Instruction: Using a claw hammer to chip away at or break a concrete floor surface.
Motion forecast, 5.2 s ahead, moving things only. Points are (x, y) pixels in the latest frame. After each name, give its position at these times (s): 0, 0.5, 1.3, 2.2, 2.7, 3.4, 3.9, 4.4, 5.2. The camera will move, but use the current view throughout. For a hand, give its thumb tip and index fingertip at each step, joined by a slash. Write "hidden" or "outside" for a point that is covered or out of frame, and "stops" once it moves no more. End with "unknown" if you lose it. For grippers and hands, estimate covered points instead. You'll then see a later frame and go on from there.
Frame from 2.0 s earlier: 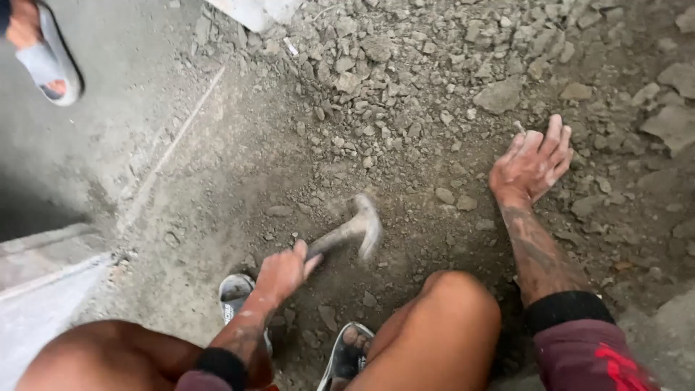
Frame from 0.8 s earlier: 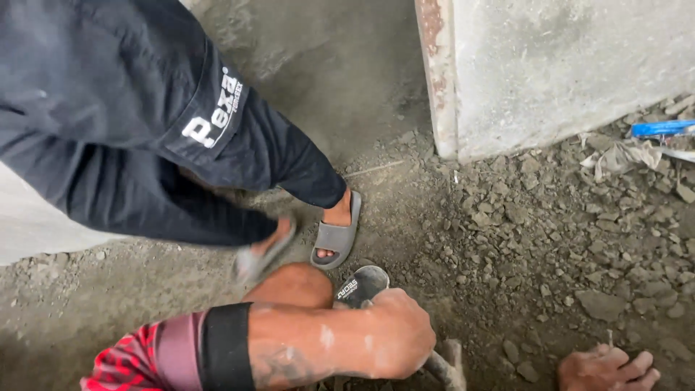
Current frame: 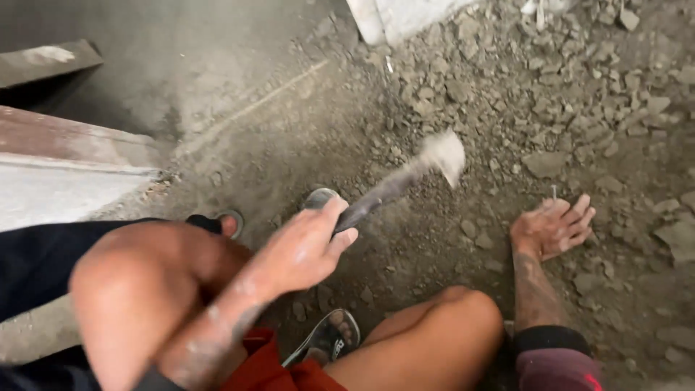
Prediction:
claw hammer with dark handle: (396, 185) (365, 200) (327, 176) (373, 204) (396, 210) (342, 195) (336, 179) (276, 165) (379, 195)
left hand: (354, 235)/(339, 224) (361, 228)/(354, 229) (344, 216)/(344, 227) (365, 235)/(358, 253) (389, 241)/(379, 255) (350, 222)/(344, 231) (351, 208)/(361, 218) (310, 196)/(307, 207) (381, 233)/(379, 239)

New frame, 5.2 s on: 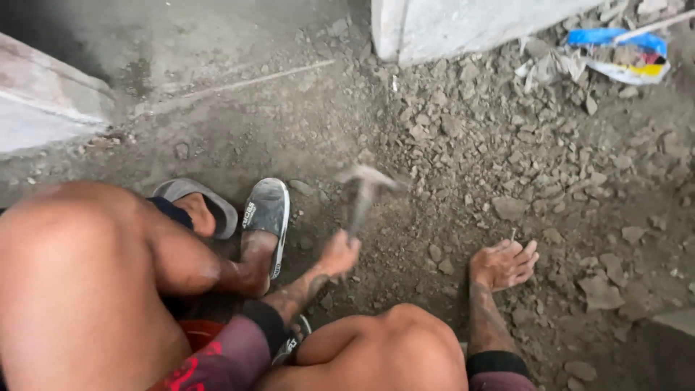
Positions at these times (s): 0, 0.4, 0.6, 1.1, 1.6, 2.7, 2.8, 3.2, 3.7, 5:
claw hammer with dark handle: (362, 204) (302, 132) (312, 185) (275, 118) (351, 195) (329, 177) (345, 207) (272, 129) (332, 179) (260, 175)
left hand: (357, 241)/(352, 246) (318, 185)/(311, 199) (331, 219)/(313, 213) (302, 182)/(296, 192) (348, 240)/(340, 238) (336, 209)/(330, 207) (343, 242)/(327, 232) (299, 174)/(301, 191) (331, 214)/(328, 229) (221, 223)/(201, 232)
right hand: (509, 241)/(511, 248) (509, 240)/(510, 248) (508, 240)/(510, 246) (509, 241)/(510, 248) (510, 243)/(510, 247) (508, 240)/(508, 242) (509, 242)/(511, 245) (505, 239)/(510, 244) (508, 237)/(508, 243) (513, 265)/(512, 275)

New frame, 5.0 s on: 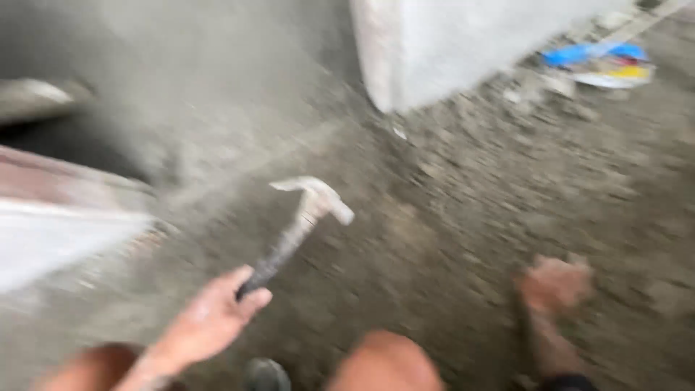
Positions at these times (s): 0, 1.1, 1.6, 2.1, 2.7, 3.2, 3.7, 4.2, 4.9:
claw hammer with dark handle: (293, 237) (206, 221) (228, 206) (283, 208) (293, 210) (403, 186) (420, 198) (401, 207) (429, 195)
long metal nail: hidden (444, 177) (423, 192) (404, 206) (396, 217) (390, 218) stops
left hand: (268, 291)/(251, 304) (214, 252)/(215, 259) (238, 231)/(239, 238) (268, 240)/(261, 226) (274, 246)/(270, 232) (374, 206)/(368, 194) (386, 212)/(375, 202) (367, 218)/(356, 210) (392, 211)/(379, 199)
right hand: (541, 263)/(543, 272) (434, 190)/(448, 179) (346, 215)/(349, 206) (405, 200)/(404, 207) (397, 213)/(391, 218) stops

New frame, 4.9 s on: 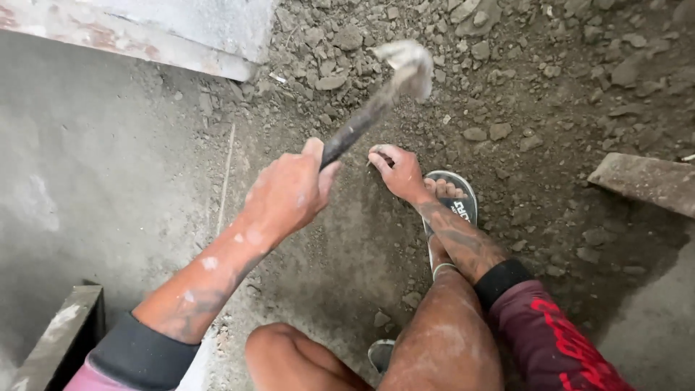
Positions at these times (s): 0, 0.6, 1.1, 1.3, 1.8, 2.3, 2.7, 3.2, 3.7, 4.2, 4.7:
claw hammer with dark handle: (364, 117) (354, 141) (350, 146) (367, 121) (343, 149) (348, 146) (345, 144) (348, 134) (354, 113) (343, 100) (319, 112)
left hand: (341, 175)/(321, 174) (317, 190)/(310, 187) (317, 173)/(311, 179) (341, 181)/(329, 177) (313, 186)/(304, 191) (319, 156)/(308, 177) (318, 169)/(309, 181) (321, 177)/(311, 170) (330, 162)/(314, 158) (324, 155)/(308, 152) (300, 164)/(287, 160)
right hand: (373, 151)/(372, 149) (372, 150)/(372, 151) (371, 153)/(372, 152) (370, 151)/(372, 150) (370, 156)/(379, 163) (367, 159)/(376, 168) (363, 156)/(376, 167) (364, 155)/(374, 167) (362, 156)/(373, 166) (362, 160)/(369, 167) (357, 166)/(367, 169)

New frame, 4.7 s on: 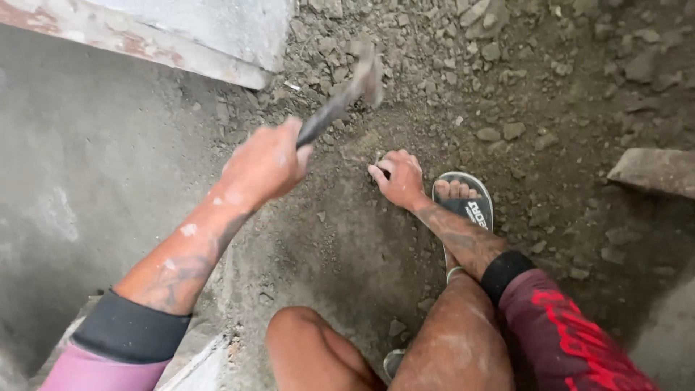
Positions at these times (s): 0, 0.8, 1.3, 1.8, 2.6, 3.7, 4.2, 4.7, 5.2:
claw hammer with dark handle: (333, 109) (370, 99) (368, 118) (365, 124) (352, 143) (342, 170) (345, 176) (337, 168) (340, 162)
long metal nail: (375, 167) (378, 169) (378, 174) (377, 175) (372, 179) (369, 185) (368, 188) stops
left hand: (316, 160)/(302, 157) (337, 149)/(322, 140) (339, 169)/(324, 164) (342, 174)/(324, 162) (329, 194)/(316, 188) (319, 218)/(311, 214) (319, 209)/(311, 205) (316, 212)/(305, 205) (320, 211)/(310, 203)
right hand: (369, 169)/(380, 172) (373, 166)/(381, 174) (373, 166)/(382, 174) (373, 163)/(383, 172) (368, 168)/(378, 175) (366, 177)/(378, 180) (367, 181)/(375, 184) (363, 184)/(378, 187) (362, 188)/(369, 188)

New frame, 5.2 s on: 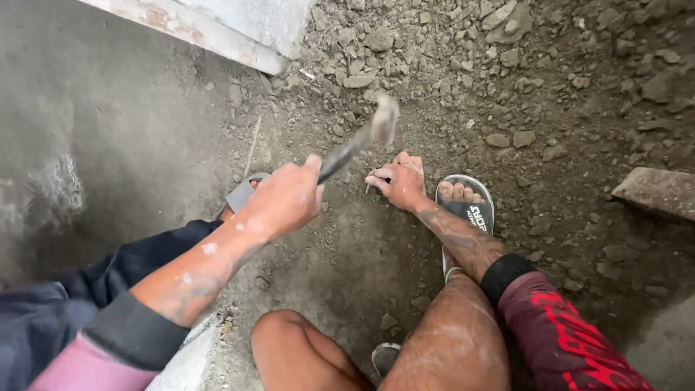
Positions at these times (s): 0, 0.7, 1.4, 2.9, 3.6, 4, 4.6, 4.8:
claw hammer with dark handle: (347, 151) (341, 182) (316, 146) (328, 173) (299, 183) (310, 232) (312, 229) (312, 226)
left hand: (323, 197)/(314, 188) (317, 224)/(311, 219) (298, 199)/(287, 193) (303, 215)/(296, 209) (288, 229)/(277, 222) (319, 261)/(319, 270) (326, 255)/(326, 261) (323, 253)/(323, 258)
right hand: (365, 180)/(372, 181) (371, 185)/(381, 186) (354, 188)/(362, 187) (354, 188)/(365, 191) (341, 220)/(344, 213) (355, 230)/(360, 230) (347, 170)/(367, 168) (329, 245)/(329, 235)

